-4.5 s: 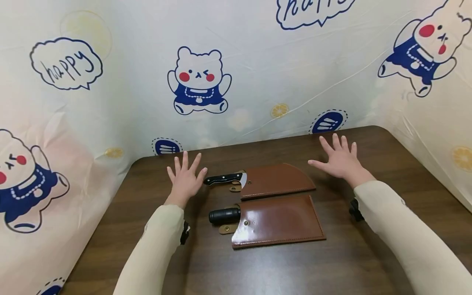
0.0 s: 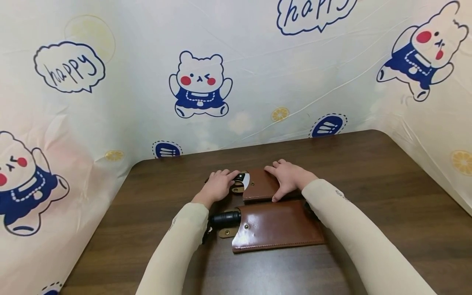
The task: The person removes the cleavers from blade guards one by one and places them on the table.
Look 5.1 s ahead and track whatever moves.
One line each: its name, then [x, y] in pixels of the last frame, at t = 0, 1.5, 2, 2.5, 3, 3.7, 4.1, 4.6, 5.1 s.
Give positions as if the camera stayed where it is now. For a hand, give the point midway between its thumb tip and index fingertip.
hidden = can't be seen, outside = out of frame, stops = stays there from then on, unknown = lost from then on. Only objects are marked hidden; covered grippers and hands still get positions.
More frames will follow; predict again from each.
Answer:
curved brown leather blade guard: [276, 183] [284, 182] [286, 182] [289, 183] [289, 183] [291, 182] [292, 182] [295, 181] [297, 181]
right hand: [262, 183] [270, 182] [272, 181] [274, 181] [275, 181] [277, 180] [277, 180] [281, 180] [283, 179]

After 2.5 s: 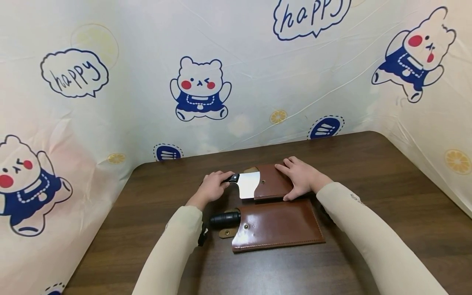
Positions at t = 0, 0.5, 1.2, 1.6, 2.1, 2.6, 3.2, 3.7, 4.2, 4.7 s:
curved brown leather blade guard: [287, 183] [287, 183] [289, 182] [290, 182] [293, 181] [295, 181] [298, 180] [299, 179] [301, 179] [305, 179]
right hand: [273, 182] [273, 182] [275, 181] [276, 181] [280, 180] [282, 180] [284, 179] [285, 179] [288, 179] [291, 179]

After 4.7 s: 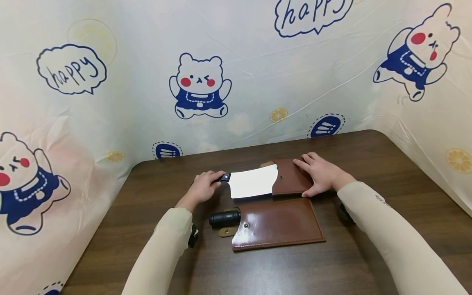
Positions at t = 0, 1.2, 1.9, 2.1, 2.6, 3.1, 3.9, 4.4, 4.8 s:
silver cleaver with riveted black handle: [240, 182] [235, 183] [230, 183] [228, 183] [224, 185] [217, 187] [213, 192] stops
curved brown leather blade guard: [305, 178] [307, 177] [310, 176] [311, 176] [315, 176] [318, 177] [320, 180] stops
left hand: [216, 177] [210, 179] [205, 179] [203, 179] [199, 181] [192, 183] [187, 189] stops
right hand: [291, 178] [294, 177] [297, 176] [299, 176] [302, 175] [306, 176] [306, 180] stops

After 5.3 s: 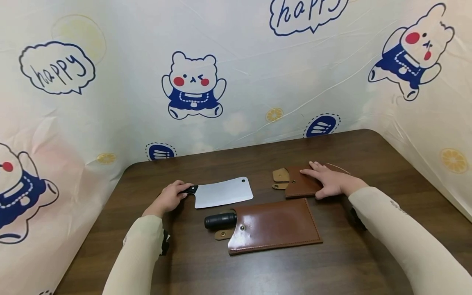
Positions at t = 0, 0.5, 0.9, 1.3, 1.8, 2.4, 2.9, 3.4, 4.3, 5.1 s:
left hand: [182, 190] [184, 187] [201, 194] [215, 207] [219, 216] [225, 218] [226, 218] [227, 213] stops
right hand: [303, 182] [302, 182] [284, 189] [266, 210] [258, 228] [257, 228] [258, 228] [262, 223] stops

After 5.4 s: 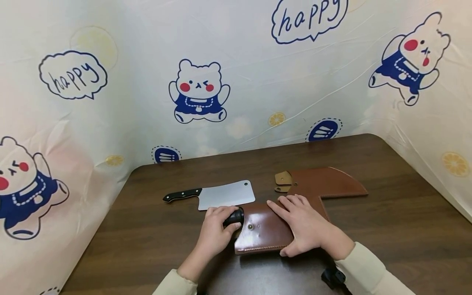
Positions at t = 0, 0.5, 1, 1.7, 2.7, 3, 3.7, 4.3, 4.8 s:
dark cleaver with round black handle: [239, 216] [241, 219] [244, 220] [244, 224] [245, 229] [245, 229] [243, 232] stops
rectangular brown leather blade guard: [284, 225] [286, 225] [289, 225] [291, 226] [295, 226] [296, 226] [298, 227] [300, 227] [302, 227]
left hand: [232, 217] [230, 218] [230, 219] [227, 220] [224, 221] [224, 221] [219, 223] [217, 224] [215, 225]

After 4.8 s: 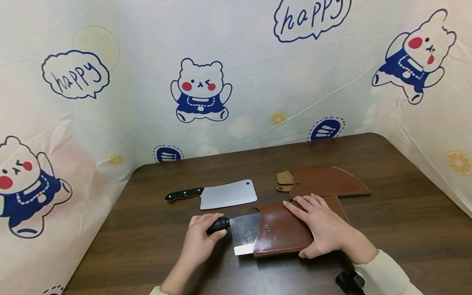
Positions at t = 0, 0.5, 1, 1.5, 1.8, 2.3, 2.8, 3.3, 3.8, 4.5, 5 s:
rectangular brown leather blade guard: [304, 227] [308, 227] [310, 227] [312, 227] [314, 227] [316, 227] [317, 227] [320, 227] [323, 227] [325, 227] [327, 226]
right hand: [285, 229] [290, 229] [292, 229] [294, 229] [296, 229] [298, 229] [299, 229] [301, 230] [303, 229] [306, 228] [308, 229]

